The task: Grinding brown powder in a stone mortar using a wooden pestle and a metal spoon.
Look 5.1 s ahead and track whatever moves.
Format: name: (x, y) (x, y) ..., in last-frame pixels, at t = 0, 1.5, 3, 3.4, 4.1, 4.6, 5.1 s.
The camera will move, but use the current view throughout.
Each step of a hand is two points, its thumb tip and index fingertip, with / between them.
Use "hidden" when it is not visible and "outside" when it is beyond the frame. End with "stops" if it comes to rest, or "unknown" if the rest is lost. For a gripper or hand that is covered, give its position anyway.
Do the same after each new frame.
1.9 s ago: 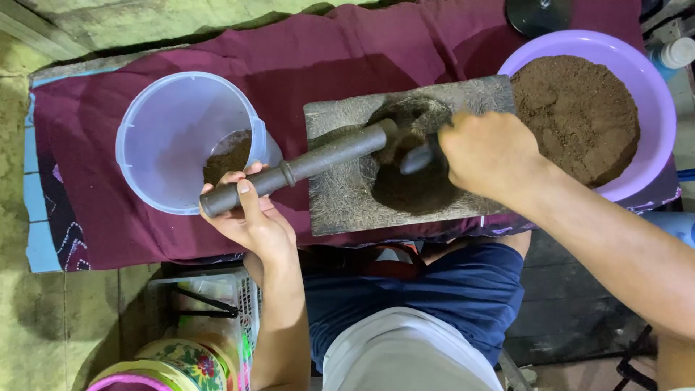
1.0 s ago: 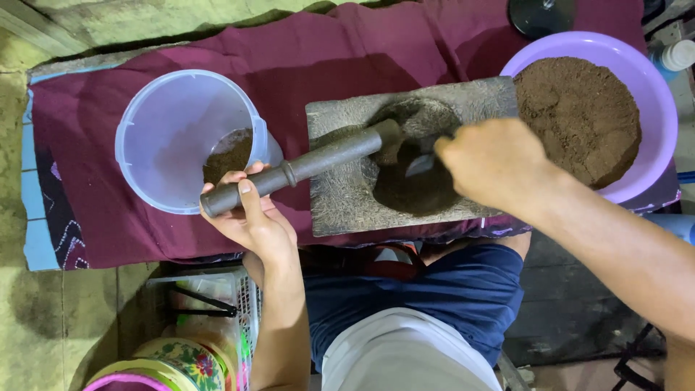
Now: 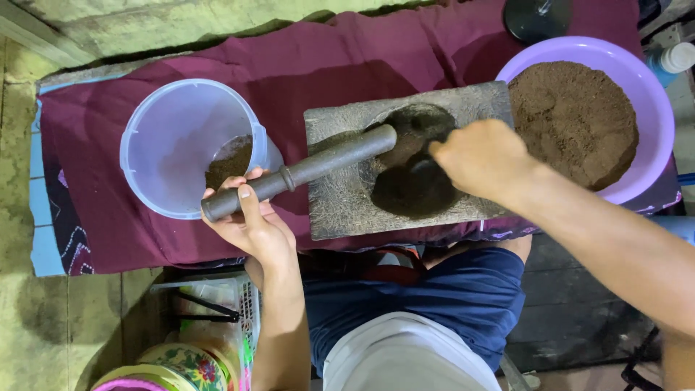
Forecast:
metal spoon: (434, 159) (445, 162) (426, 185) (432, 185) (412, 183) (423, 168) (416, 184)
left hand: (242, 188)/(209, 193) (243, 190)/(212, 190) (246, 186)/(213, 187) (248, 184)/(219, 182) (247, 187)/(216, 189) (247, 189)/(218, 186) (250, 180)/(224, 179)
right hand: (460, 175)/(450, 156) (452, 155)/(476, 165) (435, 179)/(440, 186) (454, 182)/(459, 186) (415, 181)/(426, 183) (430, 164)/(442, 171) (419, 184)/(439, 190)

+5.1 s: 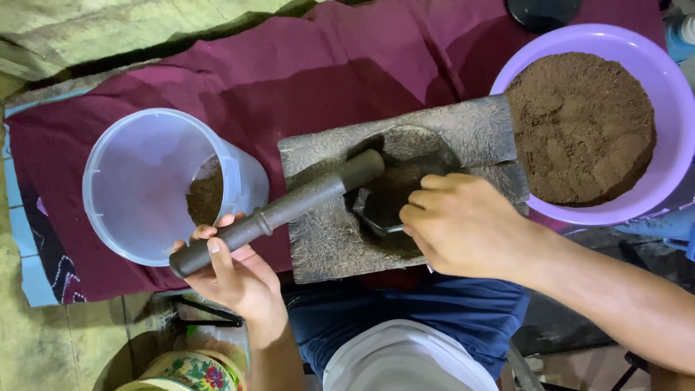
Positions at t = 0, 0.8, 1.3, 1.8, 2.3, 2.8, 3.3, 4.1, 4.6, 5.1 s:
dark wooden pestle: (278, 213) (277, 215) (276, 215) (275, 215) (282, 229) (265, 251) (257, 248) stops
metal spoon: (402, 227) (430, 210) (431, 208) (412, 193) (422, 190) (435, 199) (412, 181) (422, 179) (444, 159) (423, 185)
left hand: (212, 243)/(184, 241) (215, 243)/(176, 241) (214, 244)/(178, 248) (215, 240)/(175, 249) (188, 247)/(187, 257) (94, 315)/(148, 310) (95, 286)/(148, 292) (115, 279)/(155, 282) (113, 283)/(153, 287) (115, 286)/(152, 290)
right hand: (405, 227)/(428, 234) (441, 206)/(451, 211) (438, 206)/(454, 203) (420, 197)/(443, 196) (432, 196)/(444, 197) (460, 210)/(455, 203) (425, 188)/(414, 183) (449, 192)/(434, 185) (470, 176)/(461, 169) (443, 200)/(440, 193)

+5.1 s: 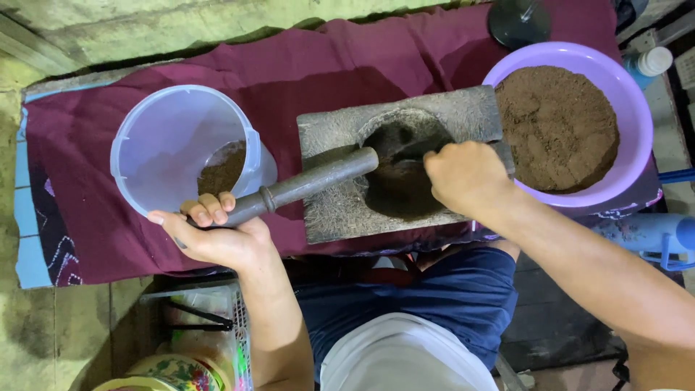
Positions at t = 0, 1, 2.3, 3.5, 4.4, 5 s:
metal spoon: (425, 160) (431, 151) (431, 118) (413, 158) (404, 156) (407, 139)
right hand: (441, 171)/(439, 167) (459, 154)/(449, 154) (458, 125)/(449, 129) (442, 166)/(429, 166) (425, 155)/(416, 159) (417, 148)/(411, 154)

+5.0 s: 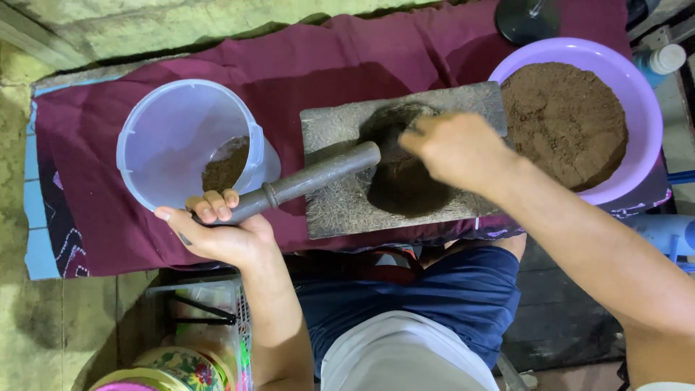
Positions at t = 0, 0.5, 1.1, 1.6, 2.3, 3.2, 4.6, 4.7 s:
metal spoon: (408, 135) (420, 132) (424, 149) (433, 148) (422, 134) (428, 116) (429, 144) (425, 168)
right hand: (418, 144)/(413, 150) (435, 141)/(425, 139) (441, 152)/(438, 153) (461, 156)/(452, 153) (452, 135)/(448, 137) (455, 127)/(444, 122) (460, 145)/(457, 148) (451, 170)/(447, 173)

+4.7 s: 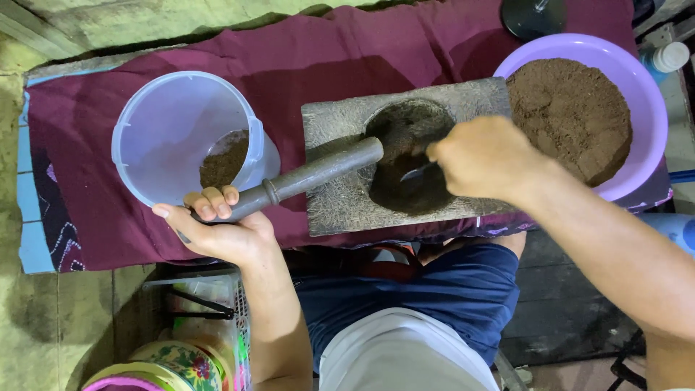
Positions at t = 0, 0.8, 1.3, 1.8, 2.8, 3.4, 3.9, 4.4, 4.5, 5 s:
metal spoon: (429, 164) (425, 159) (420, 138) (435, 145) (423, 151) (417, 153) (419, 150) (424, 135) (428, 113) (408, 141)
right hand: (456, 167)/(451, 170) (449, 167)/(447, 164) (446, 146)/(439, 149) (464, 160)/(464, 157) (444, 154)/(437, 155) (444, 160)/(441, 155) (446, 156)/(433, 152) (451, 142)/(442, 139) (458, 120)/(445, 119) (420, 144)/(412, 150)

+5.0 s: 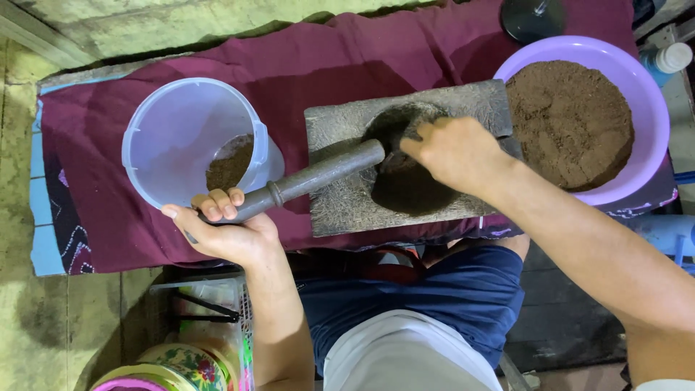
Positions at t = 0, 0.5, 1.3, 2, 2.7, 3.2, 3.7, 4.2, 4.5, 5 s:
dark wooden pestle: (287, 188) (287, 188) (287, 188) (288, 189) (336, 176) (392, 189) (405, 176) (391, 181) (399, 189) (411, 185)
metal spoon: (408, 142) (429, 141) (438, 135) (437, 131) (478, 47) (445, 45) (431, 57) stops
left hand: (168, 206)/(197, 220) (170, 205)/(197, 219) (169, 208)/(199, 222) (169, 206)/(198, 222) (255, 167)/(256, 184) (395, 192)/(398, 214) (411, 162)/(397, 193) (365, 192)/(363, 233) (403, 183)/(382, 212) (430, 178)/(404, 206)
right hand: (421, 145)/(413, 152) (454, 142)/(444, 145) (460, 144)/(453, 139) (465, 140)/(455, 132) (504, 65)/(496, 79) (458, 74)/(450, 74) (448, 77)/(445, 83) (451, 76)/(452, 86) stops

